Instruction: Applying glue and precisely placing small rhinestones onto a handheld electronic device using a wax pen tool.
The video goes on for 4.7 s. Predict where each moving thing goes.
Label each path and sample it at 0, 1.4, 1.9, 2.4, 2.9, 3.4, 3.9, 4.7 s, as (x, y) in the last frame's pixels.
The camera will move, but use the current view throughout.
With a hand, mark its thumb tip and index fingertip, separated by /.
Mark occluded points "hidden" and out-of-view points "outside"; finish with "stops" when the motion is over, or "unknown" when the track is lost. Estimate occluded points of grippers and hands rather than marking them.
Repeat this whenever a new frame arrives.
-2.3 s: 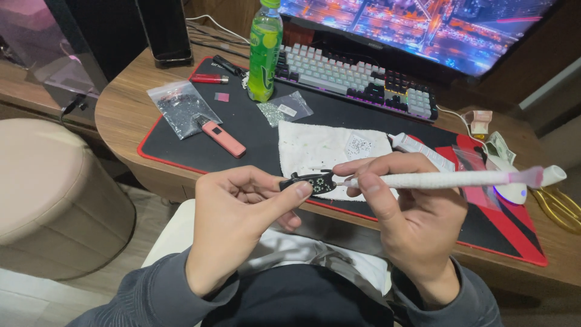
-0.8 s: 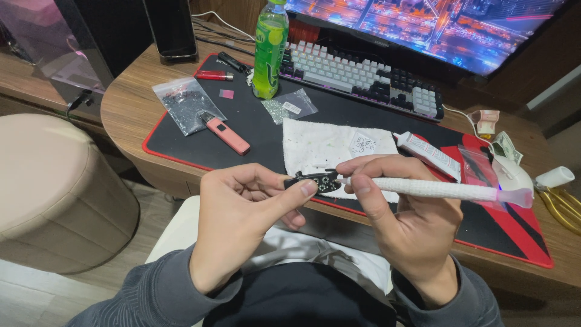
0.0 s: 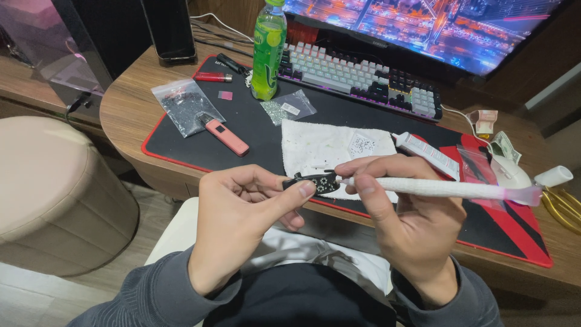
black device decorated with rhinestones: (313, 183) (312, 183) (311, 183) (311, 183) (312, 184) (292, 158) (290, 157) (294, 161)
white wax pen with pink end: (434, 189) (425, 207) (426, 204) (425, 204) (427, 205) (364, 146) (342, 164) (390, 147)
left hand: (310, 189)/(283, 195) (308, 187)/(282, 194) (308, 187)/(282, 194) (308, 186)/(283, 194) (308, 186)/(283, 194) (289, 160)/(274, 172) (289, 157)/(273, 169) (290, 162)/(274, 174)
right hand: (360, 175)/(360, 178) (353, 184)/(354, 182) (357, 182)/(356, 184) (355, 183)/(354, 185) (357, 182)/(357, 185) (339, 156)/(339, 158) (319, 178)/(316, 180) (368, 159)/(360, 157)

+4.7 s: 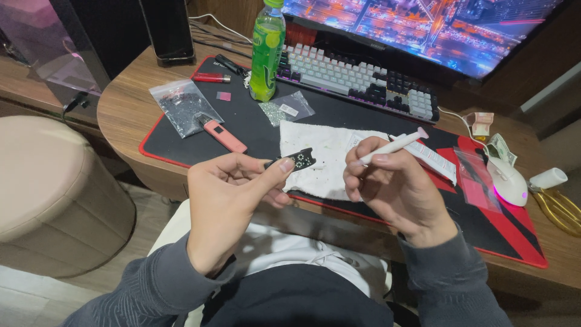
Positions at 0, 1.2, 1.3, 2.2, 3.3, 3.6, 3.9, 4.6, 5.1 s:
black device decorated with rhinestones: (293, 162) (322, 195) (323, 196) (318, 190) stops
white wax pen with pink end: (389, 148) (429, 168) (439, 155) (404, 141) (399, 139) (396, 134) (392, 134) (392, 134) (454, 182)
left hand: (290, 163)/(274, 175) (312, 199)/(297, 210) (312, 201)/(290, 211) (310, 194)/(291, 203) (309, 192)/(291, 200) (310, 192)/(294, 201) (310, 192)/(292, 201) (308, 191)/(288, 200) (309, 189)/(295, 198)
right hand: (367, 160)/(359, 158) (406, 188)/(391, 185) (413, 169)/(400, 167) (378, 148)/(375, 152) (373, 144)/(370, 149) (371, 140)/(367, 145) (367, 139)/(364, 145) (367, 139)/(364, 144) (382, 176)/(387, 179)

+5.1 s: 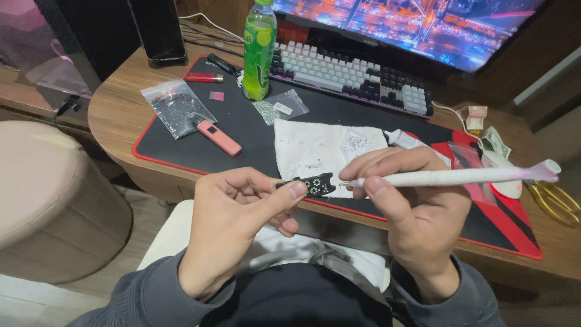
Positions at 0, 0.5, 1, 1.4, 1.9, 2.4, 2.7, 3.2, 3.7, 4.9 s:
black device decorated with rhinestones: (308, 186) (306, 184) (305, 184) (306, 184) (294, 174) (299, 178) stops
white wax pen with pink end: (443, 178) (423, 183) (421, 183) (420, 182) (449, 122) (396, 129) (395, 129) (393, 130) (440, 172) (415, 184)
left hand: (300, 189)/(287, 198) (300, 186)/(279, 195) (300, 187)/(277, 196) (299, 187)/(280, 196) (292, 178)/(281, 187) (292, 180)/(279, 191) (293, 181)/(274, 193) (294, 182)/(278, 193) stops
right hand: (372, 174)/(377, 177) (353, 175)/(359, 180) (351, 177)/(357, 180) (350, 177)/(357, 180) (397, 122)/(398, 126) (372, 134)/(369, 139) (371, 135)/(367, 141) (370, 136)/(366, 142) (371, 161)/(378, 161) (346, 176)/(349, 180)

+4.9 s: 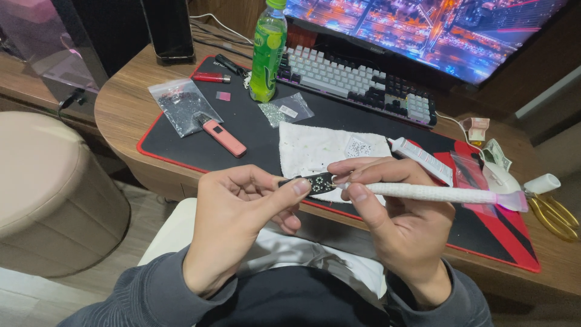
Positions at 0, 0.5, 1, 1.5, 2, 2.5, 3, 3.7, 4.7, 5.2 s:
white wax pen with pink end: (425, 193) (432, 188) (439, 134) (403, 135) (402, 135) (390, 137) (386, 138) (388, 136) (431, 184) (428, 185)
right hand: (355, 181)/(358, 185) (364, 178)/(367, 182) (393, 130)/(391, 134) (378, 138)/(375, 144) (377, 139)/(374, 144) (365, 142)/(362, 149) (360, 145)/(358, 151) (361, 144)/(359, 151) (363, 178)/(365, 182) (360, 179)/(362, 183)

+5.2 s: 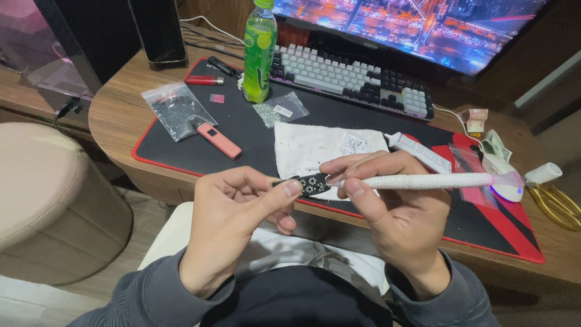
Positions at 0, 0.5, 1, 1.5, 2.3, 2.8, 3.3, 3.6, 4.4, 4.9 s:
black device decorated with rhinestones: (304, 185) (304, 185) (302, 183) (302, 185) (327, 210) (338, 229) (340, 233) (337, 231) (333, 231) (329, 232)
white wax pen with pink end: (420, 182) (419, 182) (438, 175) (368, 203) (396, 208) (401, 209) (400, 209) (394, 209) (391, 212) (388, 214)
left hand: (296, 187)/(278, 198) (296, 187)/(276, 197) (295, 186)/(276, 197) (292, 188)/(285, 197) (316, 224)/(328, 235) (339, 259)/(350, 256) (344, 265)/(348, 267) (344, 259)/(330, 283) (338, 254)/(329, 276) (331, 253)/(344, 249)
right hand: (351, 178)/(354, 182) (350, 178)/(354, 181) (368, 163)/(367, 166) (320, 194)/(312, 171) (348, 209)/(327, 190) (360, 218)/(335, 209) (358, 219)/(334, 213) (354, 218)/(328, 213) (351, 220)/(326, 216) (347, 222)/(323, 215)

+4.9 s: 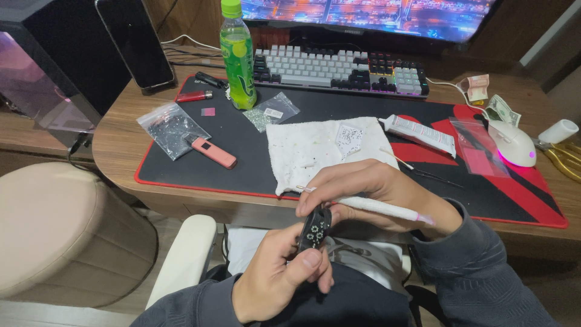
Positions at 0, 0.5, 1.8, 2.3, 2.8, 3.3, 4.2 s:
black device decorated with rhinestones: (314, 230) (315, 225) (312, 215) (311, 215) (314, 206) (333, 212) (331, 219)
white wax pen with pink end: (369, 204) (370, 202) (372, 198) (364, 195) (372, 190) (387, 190) (380, 194)
left hand: (317, 250)/(336, 243) (315, 241)/(305, 269) (311, 233)/(301, 260) (315, 229)/(299, 256) (280, 205)/(306, 246) (321, 227)/(340, 249) (329, 238)/(351, 246)
right hand: (327, 218)/(306, 214) (328, 217)/(308, 210) (330, 205)/(306, 190) (324, 203)/(306, 195) (327, 200)/(310, 190) (344, 197)/(324, 193) (338, 207)/(318, 203)

